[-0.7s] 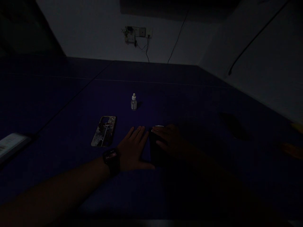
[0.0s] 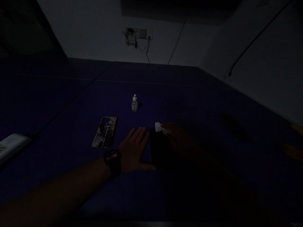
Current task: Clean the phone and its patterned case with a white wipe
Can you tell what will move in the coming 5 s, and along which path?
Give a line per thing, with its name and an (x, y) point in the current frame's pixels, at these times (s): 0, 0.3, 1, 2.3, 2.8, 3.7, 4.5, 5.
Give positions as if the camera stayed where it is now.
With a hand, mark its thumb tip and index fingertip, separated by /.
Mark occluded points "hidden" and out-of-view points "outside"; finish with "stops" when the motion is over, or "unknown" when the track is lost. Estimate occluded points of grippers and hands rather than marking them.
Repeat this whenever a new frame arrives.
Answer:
black smartphone: (159, 148) (159, 148) (159, 148) (159, 148) (159, 148) (159, 148) (159, 148) (152, 145)
white wipe: (160, 128) (162, 131) (161, 133) (169, 133) (167, 134) (161, 140) (155, 132) (168, 131)
left hand: (157, 173)/(149, 134) (157, 173)/(149, 134) (157, 173)/(150, 134) (157, 173)/(150, 134) (157, 173)/(150, 134) (157, 172)/(150, 134) (157, 173)/(150, 134) (144, 159)/(152, 136)
right hand: (168, 134)/(159, 127) (167, 136)/(162, 128) (171, 133)/(165, 131) (171, 137)/(169, 135) (171, 138)/(165, 133) (168, 142)/(157, 141) (165, 137)/(153, 135) (173, 136)/(164, 131)

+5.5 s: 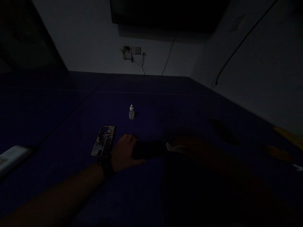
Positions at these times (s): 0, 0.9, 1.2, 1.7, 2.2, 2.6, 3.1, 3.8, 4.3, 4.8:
white wipe: (172, 148) (163, 140) (166, 150) (164, 147) (165, 142) (163, 150) (163, 153) (164, 147) (163, 149) (162, 152)
right hand: (178, 149)/(169, 146) (174, 147)/(160, 143) (174, 152)/(162, 151) (174, 152)/(161, 150) (176, 149)/(161, 144) (173, 154)/(159, 152) (169, 153)/(159, 154) (172, 152)/(162, 152) (171, 153)/(160, 152) (171, 154)/(160, 155)

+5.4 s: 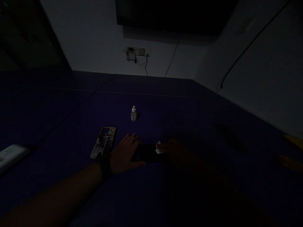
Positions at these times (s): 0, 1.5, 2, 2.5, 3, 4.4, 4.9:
black smartphone: (153, 153) (152, 154) (151, 154) (149, 153) (148, 152) stops
white wipe: (159, 148) (153, 148) (155, 157) (154, 157) (152, 149) (152, 152) (147, 152)
right hand: (169, 155)/(157, 152) (164, 154)/(153, 154) (165, 158)/(154, 160) (161, 158)/(152, 159) (159, 153)/(150, 155) (159, 157)/(152, 160) (155, 157)/(143, 156)

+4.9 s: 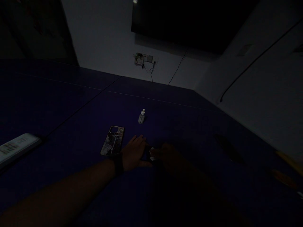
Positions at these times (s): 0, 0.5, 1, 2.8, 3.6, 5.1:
black smartphone: (151, 153) (149, 155) (150, 157) (160, 156) stops
white wipe: (152, 154) (150, 157) (149, 150) (176, 160) hidden (174, 155)
right hand: (160, 159)/(149, 157) (161, 166)/(147, 159) (157, 160)/(147, 152) (184, 165)/(173, 161) unknown

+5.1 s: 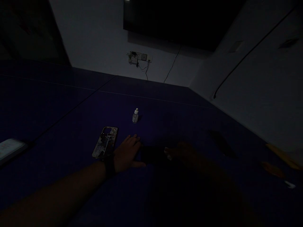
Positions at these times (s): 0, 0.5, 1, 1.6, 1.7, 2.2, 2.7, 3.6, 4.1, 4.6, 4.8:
black smartphone: (155, 155) (151, 159) (155, 155) (155, 155) (155, 155) (151, 160) (154, 155) (155, 160) (153, 166) stops
white wipe: (168, 153) (143, 153) (171, 151) (167, 151) (170, 151) (148, 154) (169, 151) (175, 146) (172, 157) (172, 146) (166, 152)
left hand: (145, 169)/(143, 148) (145, 168)/(143, 146) (145, 169)/(143, 147) (145, 169)/(143, 148) (146, 169)/(143, 147) (145, 168)/(143, 148) (144, 167)/(144, 147) (145, 180)/(156, 153) (150, 184)/(156, 157) (153, 187)/(157, 155) (153, 186)/(158, 153)
right hand: (169, 155)/(164, 155) (146, 157)/(140, 156) (176, 152)/(167, 151) (172, 153)/(162, 149) (176, 153)/(166, 149) (156, 162)/(145, 156) (169, 169)/(163, 147) (168, 164)/(170, 140) (160, 178)/(164, 150) (172, 153)/(167, 140) (171, 161)/(165, 153)

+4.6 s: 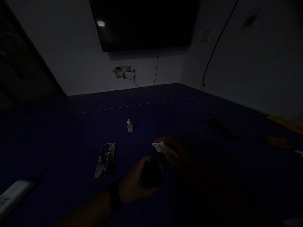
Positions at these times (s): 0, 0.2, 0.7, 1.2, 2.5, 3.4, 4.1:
black smartphone: (153, 171) (152, 172) (151, 172) (152, 173) (151, 174) (150, 172) (147, 162)
white wipe: (163, 148) (157, 155) (155, 150) (155, 155) (156, 155) (158, 175) (159, 159)
left hand: (158, 193)/(156, 160) (157, 193)/(156, 158) (157, 193)/(155, 160) (158, 193)/(155, 157) (158, 194)/(156, 158) (157, 194)/(155, 161) (141, 155)/(155, 160)
right hand: (164, 155)/(157, 143) (165, 163)/(155, 157) (162, 156)/(152, 150) (163, 158)/(153, 152) (161, 161)/(153, 152) (161, 184)/(162, 184) (165, 169)/(157, 164)

